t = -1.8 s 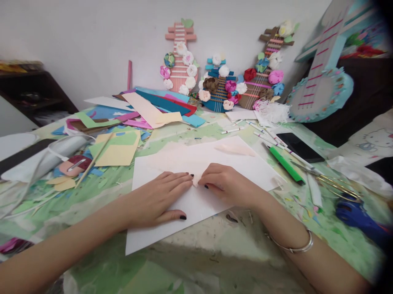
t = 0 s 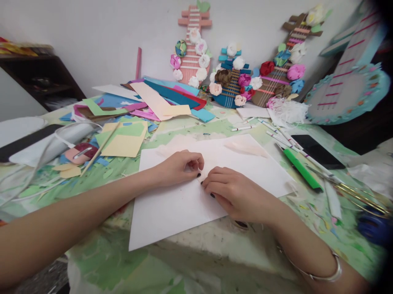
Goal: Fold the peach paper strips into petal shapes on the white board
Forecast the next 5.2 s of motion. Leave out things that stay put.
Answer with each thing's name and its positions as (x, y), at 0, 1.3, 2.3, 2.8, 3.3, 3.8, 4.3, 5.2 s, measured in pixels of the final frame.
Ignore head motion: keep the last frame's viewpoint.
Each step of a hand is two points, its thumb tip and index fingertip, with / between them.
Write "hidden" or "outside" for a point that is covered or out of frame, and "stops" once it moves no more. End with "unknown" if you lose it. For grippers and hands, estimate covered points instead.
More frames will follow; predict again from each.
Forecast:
left hand: (198, 172)/(200, 171) (194, 172)/(196, 166) (197, 174)/(200, 180) (199, 188)/(199, 186) (198, 178)/(200, 158) (206, 193)/(210, 186) (195, 173)/(201, 179) (199, 178)/(202, 177)
right hand: (216, 194)/(208, 199) (205, 192)/(198, 190) (211, 181)/(211, 181) (227, 165)/(216, 163) (224, 176)/(215, 179) (226, 176)/(218, 177) (224, 177)/(214, 180) (218, 179)/(208, 178)

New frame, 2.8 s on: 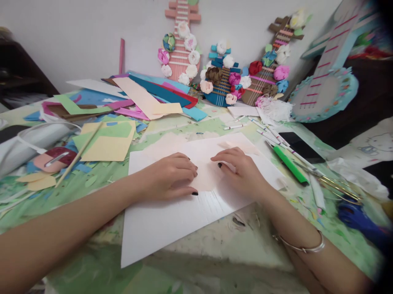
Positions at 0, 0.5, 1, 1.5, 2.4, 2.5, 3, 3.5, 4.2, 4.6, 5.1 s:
left hand: (196, 191)/(195, 189) (193, 180)/(195, 159) (203, 195)/(207, 188) (191, 176)/(198, 181) (196, 180)/(199, 179) (197, 181)/(199, 179) (197, 180)/(197, 181) (193, 190)/(196, 197) (191, 193)/(197, 196) (190, 195)/(196, 197) (190, 198)/(199, 202)
right hand: (223, 165)/(211, 163) (220, 176)/(211, 180) (222, 176)/(214, 178) (220, 178)/(211, 181) (215, 180)/(204, 180) (212, 181)/(205, 179) (210, 183)/(205, 180) stops

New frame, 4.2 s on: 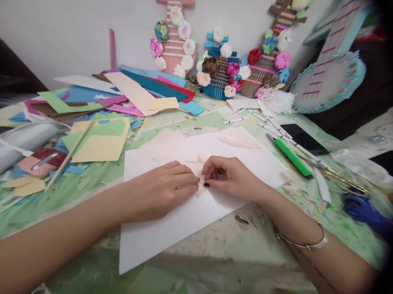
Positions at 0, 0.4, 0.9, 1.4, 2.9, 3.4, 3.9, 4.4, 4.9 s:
left hand: (191, 192)/(197, 194) (189, 194)/(196, 196) (190, 197)/(199, 201) (189, 180)/(198, 187) (190, 181)/(196, 183) (192, 181)/(198, 187) (194, 182)/(199, 189) (196, 196)/(198, 201) (190, 232)/(202, 201)

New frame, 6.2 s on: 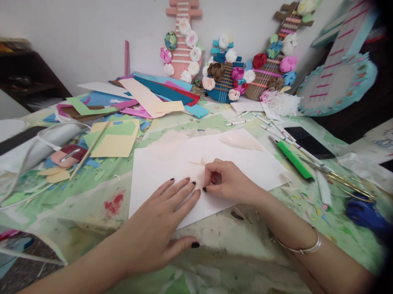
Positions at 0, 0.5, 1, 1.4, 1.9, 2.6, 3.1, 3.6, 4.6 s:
left hand: (195, 238)/(204, 195) (195, 239)/(203, 194) (201, 240)/(208, 193) (196, 243)/(204, 198) (196, 255)/(199, 197) (166, 234)/(198, 196) (153, 208)/(187, 186) (146, 201)/(179, 180) (180, 177)/(185, 181)
right hand: (211, 187)/(208, 187) (211, 185)/(210, 185) (219, 182)/(218, 183) (219, 183)/(218, 182) (221, 183)/(210, 184) (208, 215)/(196, 200) (207, 217)/(197, 200) (208, 217)/(197, 201) (208, 194)/(205, 186)

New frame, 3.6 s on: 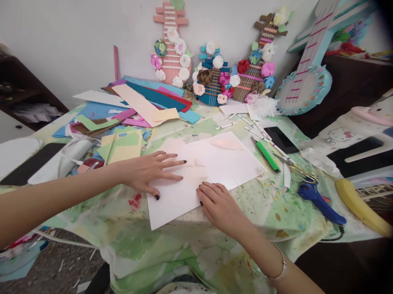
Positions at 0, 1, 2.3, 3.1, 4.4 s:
left hand: (160, 197)/(182, 180) (182, 178)/(186, 180) (185, 179)/(183, 181) (183, 179)/(183, 182) (186, 177)/(188, 181)
right hand: (204, 203)/(196, 193) (203, 188)/(201, 182) (206, 182)/(206, 184) (206, 182)/(207, 185) (204, 188)/(199, 189)

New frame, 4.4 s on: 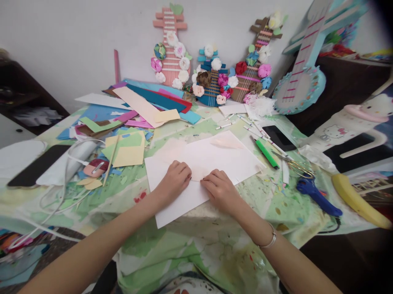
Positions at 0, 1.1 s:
left hand: (190, 175)/(191, 179) (190, 195)/(193, 185)

